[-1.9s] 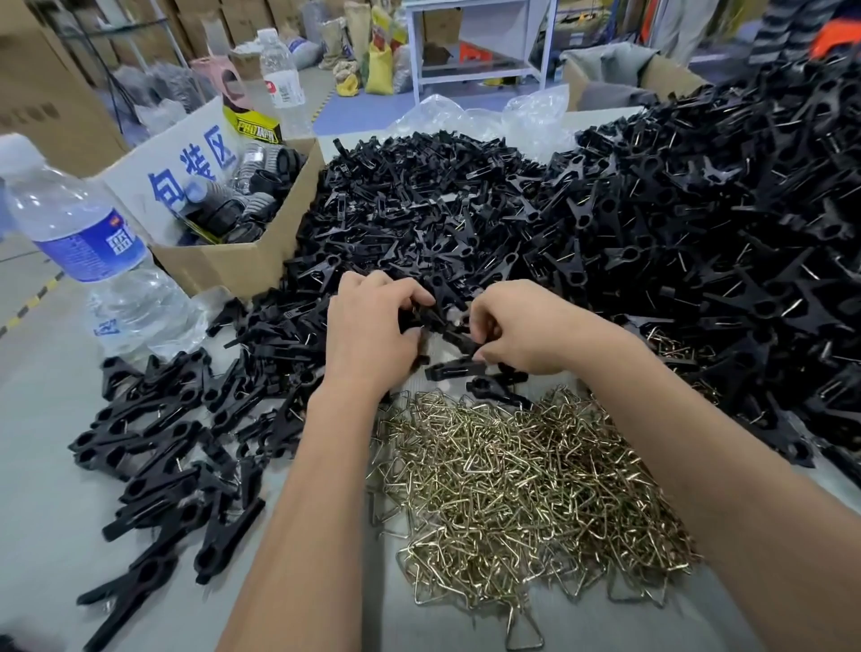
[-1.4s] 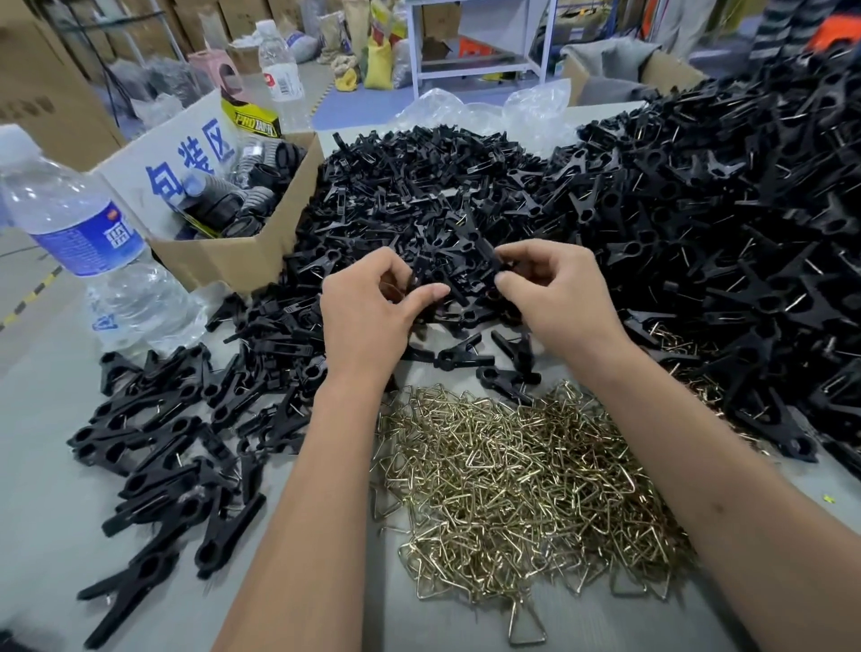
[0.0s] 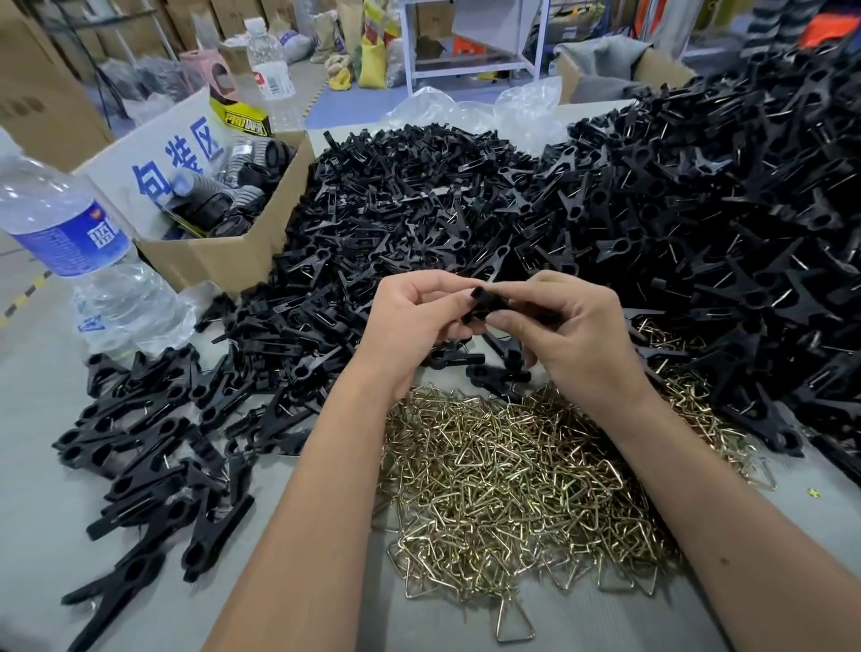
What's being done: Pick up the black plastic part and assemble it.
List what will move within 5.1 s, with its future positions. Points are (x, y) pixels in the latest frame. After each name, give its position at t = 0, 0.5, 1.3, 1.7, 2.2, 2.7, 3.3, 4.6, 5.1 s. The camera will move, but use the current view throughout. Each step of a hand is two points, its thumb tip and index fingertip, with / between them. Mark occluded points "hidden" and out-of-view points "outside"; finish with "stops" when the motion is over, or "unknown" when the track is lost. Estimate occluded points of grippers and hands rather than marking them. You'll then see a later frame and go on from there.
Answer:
black plastic clamp half: (475, 308) (471, 320) (480, 313) (442, 271) (447, 268) (448, 280) (448, 287) (492, 316) (502, 321)
black plastic clamp half: (495, 302) (484, 307) (488, 303) (438, 259) (442, 256) (444, 266) (444, 276) (490, 304) (503, 306)
brass wire spring: hidden hidden hidden hidden (464, 358) (478, 349) (483, 333) (516, 303) (511, 313)
left hand: (474, 301)/(485, 293) (470, 301)/(481, 296) (492, 329)/(491, 295) (445, 287)/(431, 256) (443, 284)/(431, 254) (446, 299)/(436, 263) (450, 303)/(438, 268) (482, 336)/(480, 299) (487, 342)/(466, 302)
right hand: (491, 319)/(488, 286) (490, 331)/(494, 311) (492, 322)/(507, 308) (451, 410)/(457, 392) (467, 352)/(477, 352) (478, 343)/(477, 335) (487, 338)/(480, 315) (511, 295)/(522, 301) (532, 302)/(488, 302)

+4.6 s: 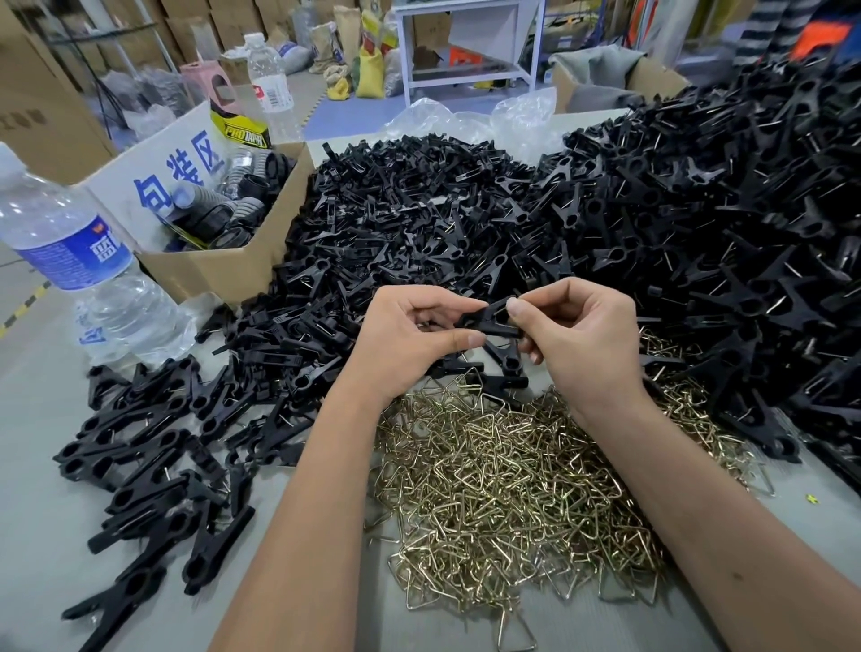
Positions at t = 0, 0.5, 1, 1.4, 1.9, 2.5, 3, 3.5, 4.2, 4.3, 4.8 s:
black plastic clamp half: (490, 325) (499, 330) (515, 324) (517, 320) hidden hidden hidden hidden hidden hidden hidden
black plastic clamp half: (488, 313) (501, 316) (512, 312) (514, 307) hidden hidden hidden hidden hidden hidden hidden
black plastic clamp half: hidden hidden hidden hidden hidden hidden hidden (433, 273) (488, 259) (483, 270) (494, 294)
left hand: (481, 345)/(478, 308) (485, 351)/(464, 312) (484, 342)/(474, 312) (479, 325)/(469, 298) (437, 306)/(431, 279) (330, 273)/(337, 242) (437, 302)/(433, 277) (384, 234)/(384, 240) (405, 284)/(442, 273) (416, 284)/(449, 278) (453, 260)/(429, 260)
right hand: (509, 305)/(519, 310) (528, 313)/(485, 312) (533, 298)/(512, 303) (530, 299)/(511, 300) (496, 231)/(474, 211) (456, 249)/(453, 251) (475, 227)/(459, 229) (439, 278)/(443, 269) (481, 266)/(474, 258) (481, 278)/(479, 258) (491, 315)/(486, 274)

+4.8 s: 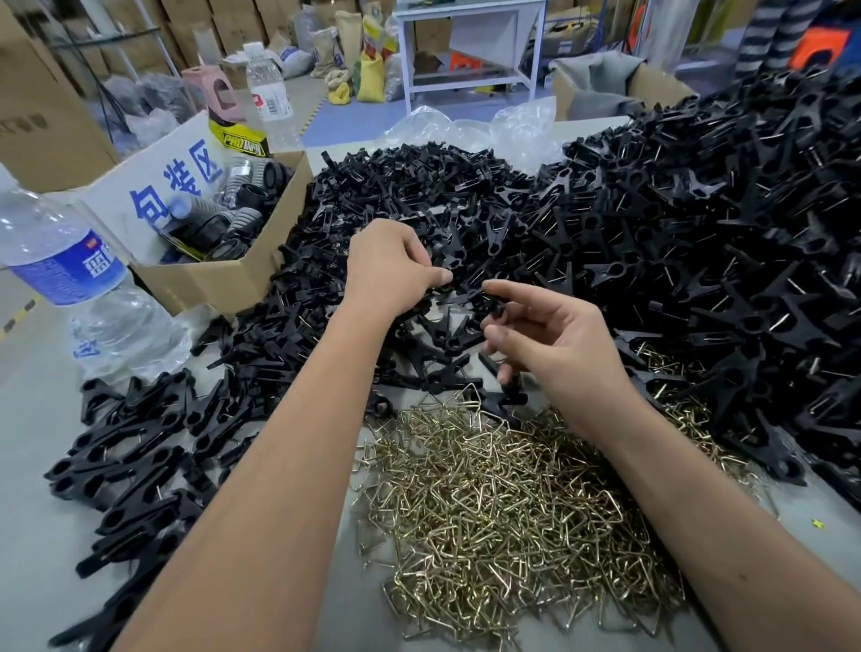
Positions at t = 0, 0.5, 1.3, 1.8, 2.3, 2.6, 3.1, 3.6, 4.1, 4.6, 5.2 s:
black plastic clamp half: (492, 309) (498, 314) (483, 321) (483, 327) (465, 328) (443, 309) (437, 298) (445, 302) (448, 308) (465, 312) (484, 317)
black plastic clamp half: (428, 280) (475, 314) (472, 325) (470, 335) (458, 336) (440, 321) (436, 309) (444, 315) (445, 323) (462, 325) (482, 330)
brass wire spring: hidden hidden hidden hidden hidden (461, 402) (459, 384) (490, 331) (501, 351) (503, 323) (504, 323)
left hand: (451, 273)/(426, 273) (463, 324)/(472, 300) (462, 341)/(472, 320) (476, 325)/(480, 283) (451, 330)/(458, 297) (432, 335)/(425, 306) (415, 306)/(408, 289) (432, 320)/(425, 291) (439, 327)/(432, 298) (454, 335)/(444, 302) (473, 339)/(466, 304)
right hand: (489, 330)/(484, 289) (500, 318)/(474, 300) (494, 327)/(478, 298) (492, 328)/(482, 307) (487, 328)/(487, 339) (459, 400)/(473, 396) (459, 380)/(464, 383) (497, 328)/(492, 331) (507, 341)/(490, 343) (503, 314)/(507, 322) (506, 308)/(517, 317)

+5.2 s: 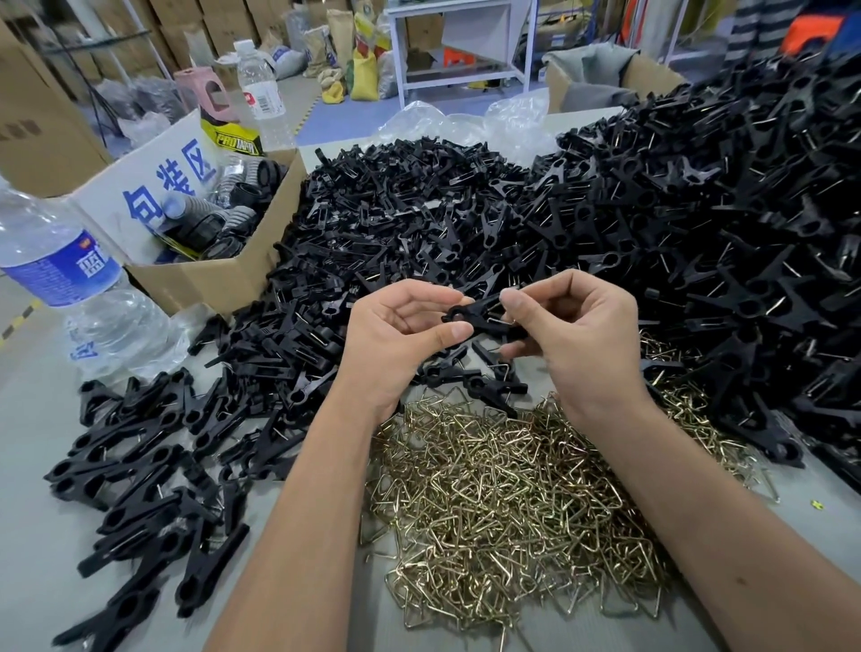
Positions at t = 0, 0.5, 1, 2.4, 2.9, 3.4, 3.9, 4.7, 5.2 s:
black plastic clamp half: (480, 308) (481, 304) (490, 298) (579, 172) hidden hidden hidden hidden hidden
black plastic clamp half: (479, 321) (478, 315) (487, 317) (579, 180) hidden hidden hidden hidden hidden
black plastic clamp half: hidden hidden hidden hidden hidden hidden hidden (361, 240) (384, 258)
left hand: (470, 331)/(462, 295) (473, 335)/(457, 295) (478, 334)/(478, 301) (417, 287)/(415, 263) (386, 308)/(378, 285) (374, 266)/(371, 262) (361, 237)/(360, 269) (357, 256)/(357, 238) (384, 256)/(376, 246)
right hand: (502, 299)/(513, 307) (509, 294)/(470, 289) (512, 306)/(475, 297) (549, 196)/(569, 156) (409, 318)/(420, 299) (389, 317)/(404, 278) (402, 300)/(407, 284) (409, 304)/(420, 285) (438, 248)/(430, 230)

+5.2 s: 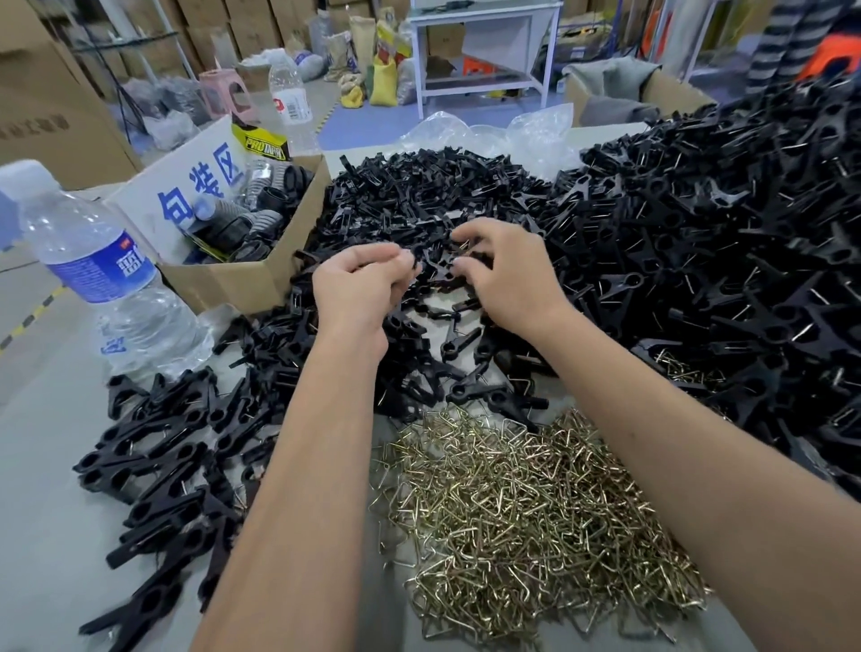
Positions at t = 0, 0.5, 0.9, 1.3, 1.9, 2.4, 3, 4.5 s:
black plastic clamp half: (409, 268) (489, 304) (478, 302) (489, 345) (493, 352) (507, 324) (510, 327) (478, 301)
black plastic clamp half: (464, 250) (522, 308) (543, 302) (515, 347) (514, 348) (520, 322) (521, 324) (474, 290)
left hand: (409, 265)/(402, 255) (480, 319)/(492, 278) (472, 311)/(490, 290) (487, 327)/(503, 304) (499, 332)/(506, 329) (501, 329)/(498, 309) (506, 331)/(494, 313) (472, 319)/(459, 300)
right hand: (462, 260)/(454, 242) (518, 319)/(521, 310) (558, 308)/(540, 295) (526, 357)/(519, 343) (520, 358)/(521, 331) (538, 323)/(535, 325) (537, 320)/(533, 328) (461, 418)/(464, 409)

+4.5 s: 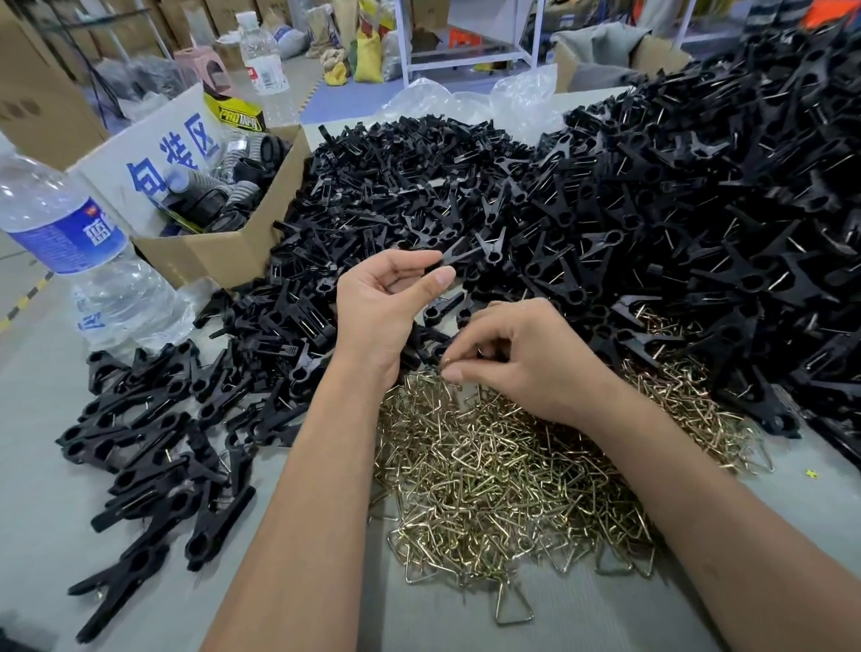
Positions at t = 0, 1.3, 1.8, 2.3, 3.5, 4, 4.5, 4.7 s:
black plastic clamp half: (457, 261) (459, 273) (462, 279) (488, 303) (513, 296) hidden hidden hidden
black plastic clamp half: (453, 250) (456, 262) (459, 268) (489, 289) (511, 283) hidden hidden hidden
brass wire spring: (443, 375) (483, 357) (499, 306) (507, 295) (523, 287) hidden hidden hidden
black plastic clamp half: hidden hidden hidden hidden hidden (341, 251) (352, 275) (325, 239)
left hand: (452, 280)/(439, 261) (452, 290)/(431, 268) (456, 295)/(432, 270) (473, 321)/(459, 289) (482, 305)/(460, 278) (316, 267)/(343, 246) (358, 292)/(342, 271) (331, 249)/(309, 236)
right hand: (443, 376)/(446, 368) (488, 350)/(482, 345) (507, 303)/(504, 299) (508, 297)/(513, 295) (529, 275)/(501, 279) (439, 204)/(428, 192) (407, 220)/(401, 223) (394, 228)/(382, 233)

